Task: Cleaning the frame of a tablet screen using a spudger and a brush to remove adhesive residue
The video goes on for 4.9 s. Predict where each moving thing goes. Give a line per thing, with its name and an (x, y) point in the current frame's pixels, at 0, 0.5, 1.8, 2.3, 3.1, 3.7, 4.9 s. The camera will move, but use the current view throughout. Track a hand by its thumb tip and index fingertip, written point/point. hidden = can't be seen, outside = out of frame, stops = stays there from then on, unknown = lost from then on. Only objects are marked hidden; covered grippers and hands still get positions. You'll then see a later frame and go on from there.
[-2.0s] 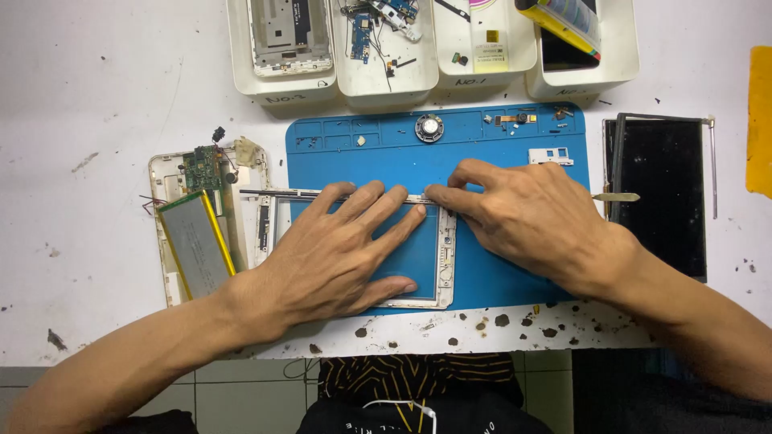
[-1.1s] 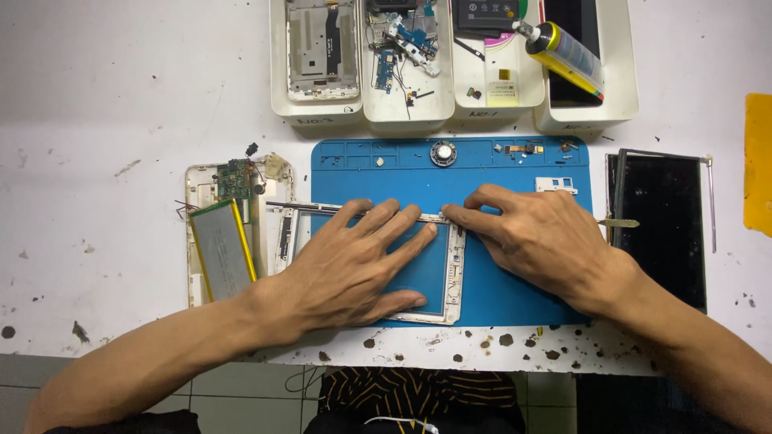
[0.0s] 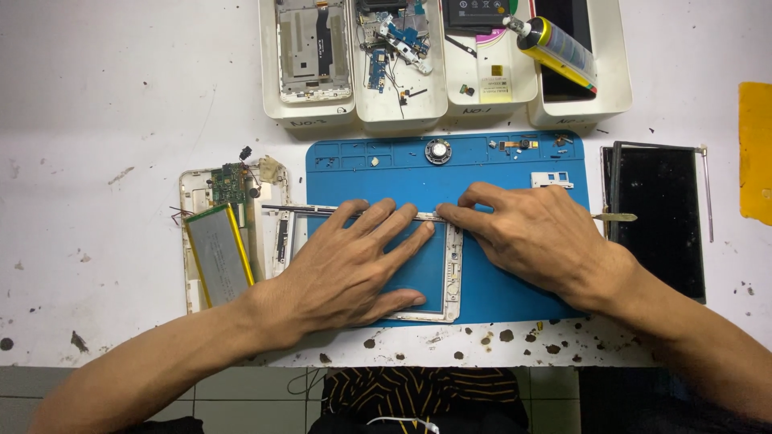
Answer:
white tablet screen frame: (368, 265) (368, 266) (369, 266) (369, 266) (370, 265) (369, 265) (403, 269)
flat metal spudger: (528, 217) (528, 217) (532, 215) (537, 213) (524, 213) hidden (556, 211)
left hand: (425, 300)/(428, 227) (425, 300)/(428, 227) (425, 299)/(428, 227) (425, 299)/(428, 228) (427, 301)/(430, 226) (422, 292)/(431, 220) (397, 266)/(408, 217)
right hand: (467, 229)/(441, 205) (465, 228)/(441, 205) (466, 226)/(443, 206) (472, 227)/(444, 203) (463, 228)/(439, 204) (474, 201)/(462, 187) (482, 226)/(463, 210)

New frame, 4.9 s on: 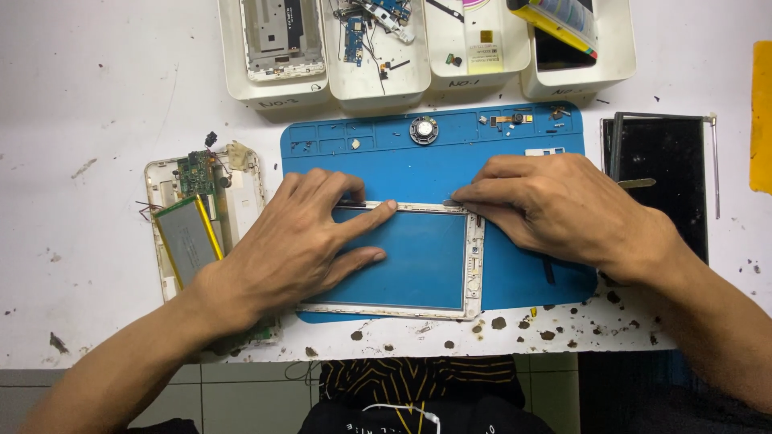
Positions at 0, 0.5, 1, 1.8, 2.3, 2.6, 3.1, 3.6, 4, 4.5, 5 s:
right hand: (470, 211)/(449, 194) (477, 210)/(447, 191) (472, 211)/(450, 194) (471, 212)/(446, 193) (477, 209)/(455, 195) (479, 208)/(453, 196) (474, 210)/(449, 198) (480, 209)/(450, 195) (478, 211)/(447, 193) (481, 211)/(469, 189) (463, 203)/(458, 198)

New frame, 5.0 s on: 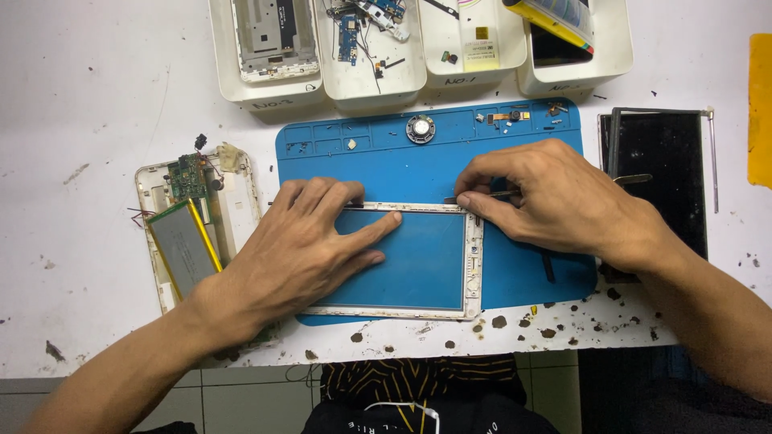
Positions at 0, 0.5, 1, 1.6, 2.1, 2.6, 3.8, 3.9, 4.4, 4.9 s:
flat metal spudger: (548, 189) (550, 192) (546, 200) (552, 196) (552, 201) (540, 192) (541, 187) (536, 187) (525, 191) (523, 190)
right hand: (461, 202)/(456, 197) (460, 204)/(454, 198) (449, 204)/(454, 206) (459, 206)/(460, 204) (459, 208)/(454, 203) (460, 199)/(459, 192) (483, 209)/(449, 190) (483, 211)/(444, 191) (482, 212)/(436, 191) (481, 210)/(432, 190)

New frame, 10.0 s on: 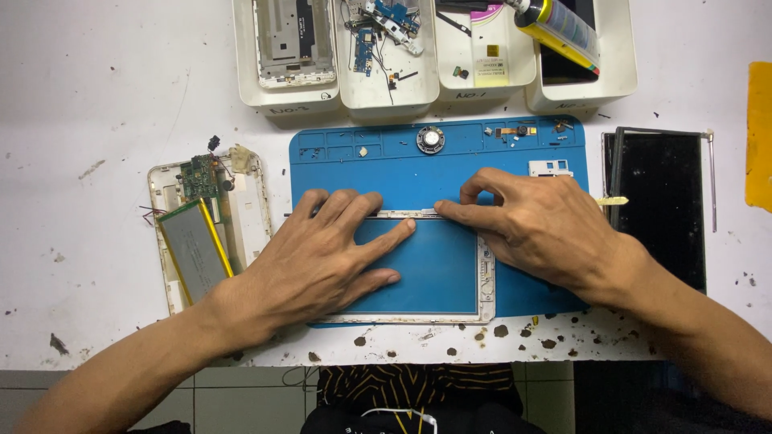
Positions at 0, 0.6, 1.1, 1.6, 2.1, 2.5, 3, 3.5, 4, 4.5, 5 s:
flat metal spudger: (525, 207) (527, 209) (529, 203) (527, 206) (526, 206) (531, 206) (553, 203) (537, 204) (552, 203) (538, 207) (557, 187)
right hand: (482, 227)/(440, 201) (483, 229)/(442, 201) (484, 221)/(443, 199) (483, 228)/(437, 202) (477, 227)/(438, 201) (482, 229)/(442, 201) (497, 226)/(454, 196) (491, 225)/(448, 199) (497, 225)/(454, 200) (491, 230)/(447, 199) (490, 203)/(470, 176)

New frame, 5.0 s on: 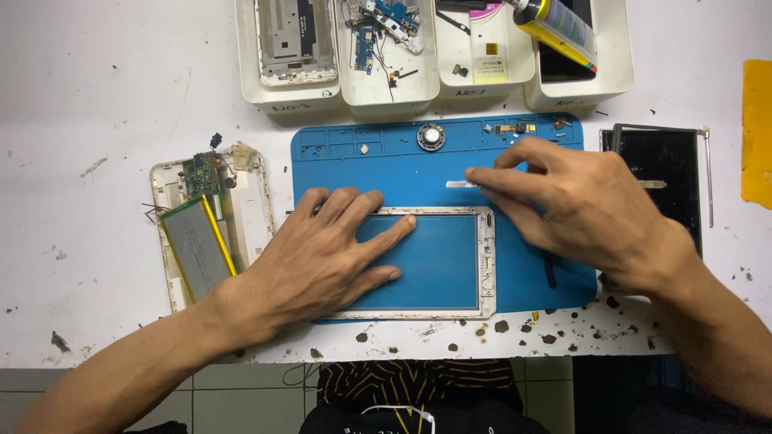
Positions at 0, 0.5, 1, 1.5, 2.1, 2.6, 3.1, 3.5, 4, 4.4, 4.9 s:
flat metal spudger: (556, 184) (555, 174) (570, 171) (543, 185) (560, 166) (552, 198) (543, 198) (545, 198) (549, 198) (548, 197) (534, 199)
left hand: (398, 273)/(406, 221) (350, 229)/(384, 193) (291, 144)/(284, 139) (364, 231)/(378, 193) (338, 223)/(371, 198) (282, 224)/(298, 215) (288, 222)/(298, 220) (286, 231)/(313, 215) (308, 206)/(314, 202) (324, 211)/(320, 203) (336, 221)/(364, 204)
right hand: (490, 200)/(470, 174) (506, 185)/(492, 161) (523, 172)/(514, 163) (491, 199)/(473, 180) (503, 174)/(498, 160) (496, 231)/(487, 203) (496, 230)/(486, 203) (495, 230)/(485, 204) (494, 228)/(485, 202) (492, 228)/(482, 202) (508, 198)/(489, 169)

